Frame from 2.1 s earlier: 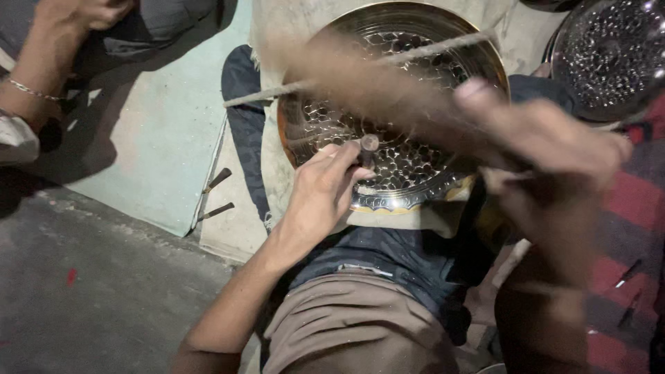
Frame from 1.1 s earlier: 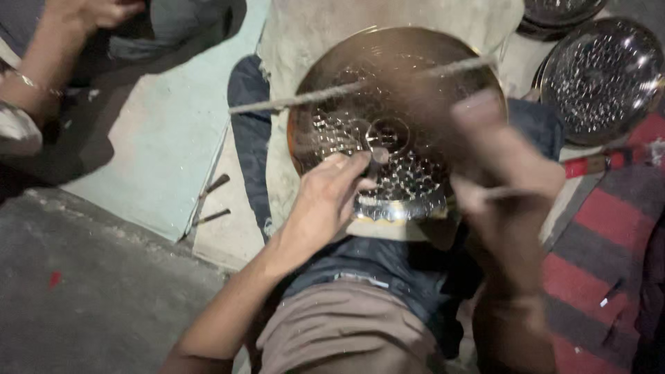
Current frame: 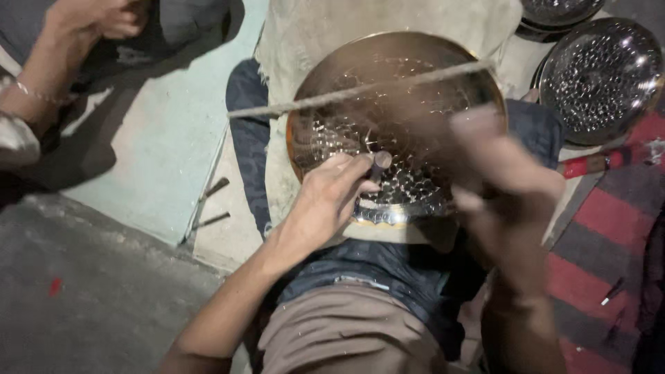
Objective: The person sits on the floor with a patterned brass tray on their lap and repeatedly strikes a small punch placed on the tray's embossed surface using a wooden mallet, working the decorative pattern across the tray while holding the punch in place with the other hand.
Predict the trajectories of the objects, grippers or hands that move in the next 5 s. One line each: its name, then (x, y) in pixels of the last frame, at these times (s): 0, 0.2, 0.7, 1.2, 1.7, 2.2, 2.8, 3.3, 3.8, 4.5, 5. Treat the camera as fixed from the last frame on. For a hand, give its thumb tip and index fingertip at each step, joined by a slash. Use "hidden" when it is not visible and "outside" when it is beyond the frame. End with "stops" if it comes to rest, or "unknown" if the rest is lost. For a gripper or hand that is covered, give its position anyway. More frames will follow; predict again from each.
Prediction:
wooden mallet stick: (416, 125) (467, 82) (405, 130) (392, 138) (453, 83) (371, 151) (365, 117) (366, 92) (386, 121) (334, 118) (358, 141)
small metal punch: (379, 168) (380, 167) (382, 169) (381, 172) (358, 165) (353, 174) (356, 160) (360, 160) (360, 158) (352, 165) (351, 169)
left hand: (365, 185)/(376, 157) (365, 182)/(374, 158) (361, 184)/(374, 157) (356, 188)/(373, 160) (357, 183)/(358, 154) (358, 186)/(357, 164) (359, 173)/(349, 163) (357, 175)/(359, 150) (355, 172)/(361, 148) (354, 175)/(351, 166) (357, 177)/(354, 160)
right hand: (476, 172)/(472, 128) (479, 178)/(452, 137) (475, 190)/(469, 143) (468, 179)/(463, 142) (433, 169)/(489, 99) (449, 204)/(416, 142) (430, 168)/(436, 106) (447, 144)/(447, 85) (481, 153)/(461, 113) (451, 141)/(405, 104) (440, 164)/(409, 128)

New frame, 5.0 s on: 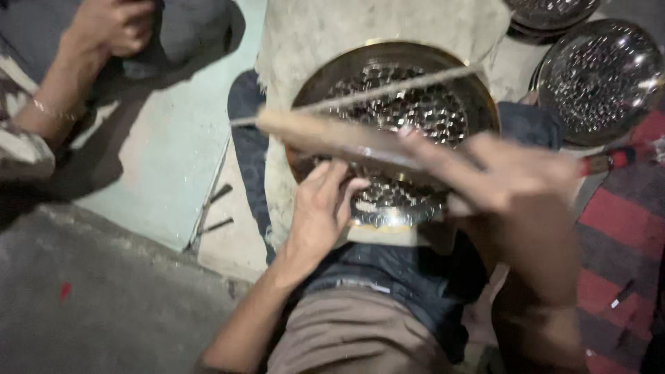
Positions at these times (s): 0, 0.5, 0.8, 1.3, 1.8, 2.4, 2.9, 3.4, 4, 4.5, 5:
wooden mallet stick: (359, 145) (374, 104) (365, 143) (503, 90) (439, 88) (342, 122) (368, 120) (361, 114) (371, 168) (547, 212) (634, 254)
small metal punch: (352, 173) (364, 168) (356, 169) (341, 172) (339, 174) (344, 172) (349, 171) (352, 171) (348, 186) (326, 184) (338, 176)
black smartphone: hidden hidden hidden hidden hidden hidden hidden hidden hidden (469, 259) (573, 278)
left hand: (358, 181)/(355, 164) (359, 184)/(362, 160) (355, 178)/(362, 158) (352, 193)/(345, 158) (343, 190)/(341, 167) (344, 193)/(346, 163) (344, 196)/(345, 163) (342, 194)/(349, 158) (339, 201)/(345, 167) (342, 192)/(335, 174) (346, 191)/(341, 166)
right hand: (441, 167)/(409, 132) (448, 146)/(429, 109) (458, 175)/(425, 146) (466, 177)/(494, 154) (424, 154)/(479, 86) (414, 171)/(407, 123) (424, 150)/(424, 107) (438, 175)/(431, 123) (450, 203)/(419, 158) (480, 258)/(514, 241) (567, 273)/(616, 277)

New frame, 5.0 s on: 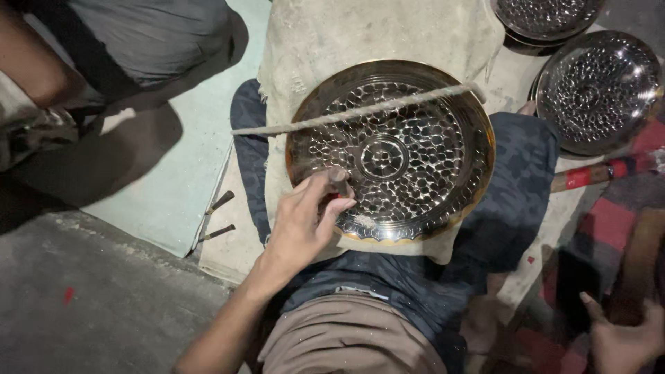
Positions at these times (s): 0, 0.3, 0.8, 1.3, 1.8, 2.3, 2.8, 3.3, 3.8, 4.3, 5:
wooden mallet stick: (639, 265) (594, 253) (474, 108) (328, 109) (354, 165) (351, 141) (380, 99) (354, 152) (368, 147) (498, 155) (550, 90)
small metal punch: (339, 184) (338, 185) (337, 180) (337, 180) (341, 188) (346, 181) (350, 179) (355, 187) (352, 184) (260, 164) (250, 113)
patterned brass tray: (390, 151) (390, 151) (390, 151) (390, 151) (390, 151) (390, 151) (390, 151) (390, 151) (390, 151) (389, 154) (378, 136)
black smartphone: (577, 289) (547, 281) hidden hidden hidden hidden hidden (544, 276) stops
left hand: (347, 199)/(342, 174) (346, 199)/(340, 175) (348, 194)/(338, 180) (348, 193)/(338, 178) (343, 197)/(342, 175) (346, 199)/(347, 178) (341, 200)/(351, 176) (344, 205)/(353, 177) (356, 198)/(349, 185) (272, 164)/(266, 145) (261, 134)/(257, 116)
right hand: (571, 284)/(621, 288) (555, 269)/(586, 269) (468, 197)/(505, 155) (426, 147)/(407, 114) (427, 193)/(380, 155) (439, 174)/(421, 137) (441, 174)/(457, 116) (433, 213)/(418, 150) (452, 211)/(441, 151) (452, 226)/(489, 215) (461, 164)/(501, 141)

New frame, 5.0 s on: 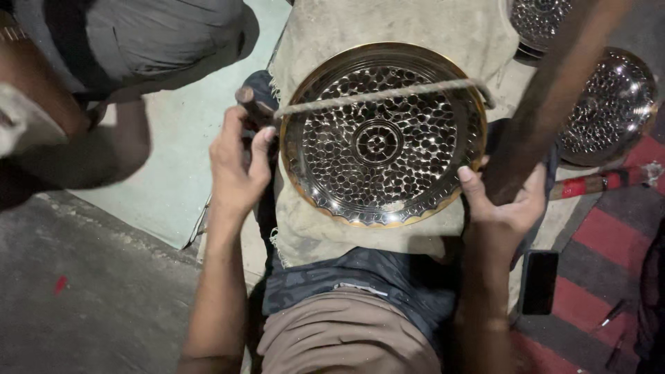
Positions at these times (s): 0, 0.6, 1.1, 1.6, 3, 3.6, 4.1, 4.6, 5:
wooden mallet stick: (551, 99) (553, 102) (486, 144) (431, 134) (517, 149) (439, 153) (432, 134) (339, 100) (357, 132)
small metal punch: (255, 107) (349, 159) (392, 150) (394, 160) (406, 155) (395, 163) (358, 158) (361, 161) (364, 166)
left hand: (265, 129)/(261, 111) (360, 177)/(359, 148) (388, 168)/(397, 138) (381, 169)/(387, 155) (370, 169)/(399, 144) (365, 171)/(399, 148) (367, 172)/(362, 154) (364, 174)/(364, 169) (365, 173)/(364, 166)
right hand: (462, 167)/(501, 147) (460, 173)/(499, 159) (481, 214)/(528, 166) (479, 198)/(494, 144) (488, 198)/(525, 165) (488, 211)/(494, 167) (479, 211)/(513, 158) (433, 154)/(425, 90) (455, 166)/(421, 132)

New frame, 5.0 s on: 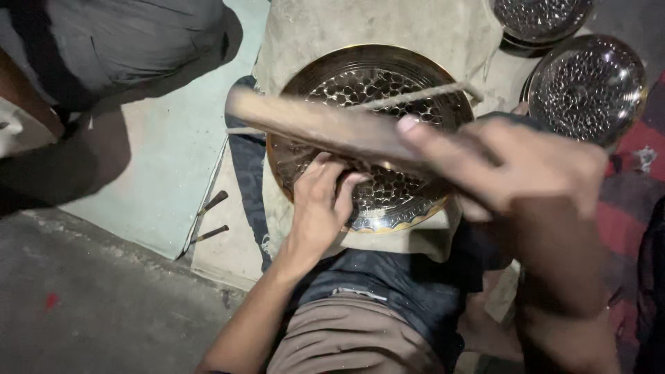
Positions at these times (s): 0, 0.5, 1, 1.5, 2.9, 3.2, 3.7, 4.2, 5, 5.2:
wooden mallet stick: (348, 133) (370, 150) (384, 132) (352, 144) (361, 146) (381, 125) (383, 116) (374, 148) (500, 96) (395, 144)
small metal punch: (357, 166) (356, 171) (355, 167) (350, 175) (363, 172) (367, 167) (368, 168) (366, 173) (377, 175) (376, 178)
left hand: (358, 173)/(357, 166) (361, 176)/(363, 159) (358, 180)/(350, 165) (356, 180)/(358, 172) (361, 180)/(361, 161) (366, 180)/(365, 155) (368, 184)/(367, 159) (364, 183)/(366, 167) (373, 194)/(369, 170) (372, 193)/(369, 173)
right hand: (449, 162)/(413, 130) (449, 178)/(403, 140) (461, 195)/(458, 134) (433, 171)/(402, 139) (425, 165)/(390, 130) (464, 140)/(419, 96) (450, 161)/(434, 125) (460, 188)/(439, 148) (464, 184)/(539, 122) (472, 183)/(467, 140)

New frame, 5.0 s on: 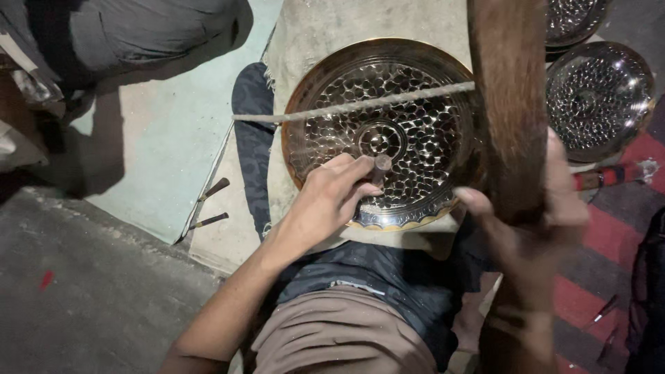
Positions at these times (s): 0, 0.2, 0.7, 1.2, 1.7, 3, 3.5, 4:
wooden mallet stick: (509, 99) (400, 142) (436, 109) (411, 133) (405, 133) (398, 89) (380, 138) (363, 140)
small metal punch: (379, 171) (378, 175) (383, 171) (383, 173) (383, 175) (366, 169) (365, 171) (364, 176)
left hand: (375, 191)/(372, 166) (374, 189)/(372, 169) (370, 191)/(380, 164) (374, 189)/(378, 166) (366, 190)/(379, 165) (362, 185)/(365, 161) stops
right hand: (467, 184)/(546, 127) (474, 185)/(473, 141) (459, 182)/(498, 127) (460, 196)/(477, 138) (471, 198)/(485, 145) (438, 162)/(452, 94) (476, 171)/(466, 110) (461, 192)/(433, 146)

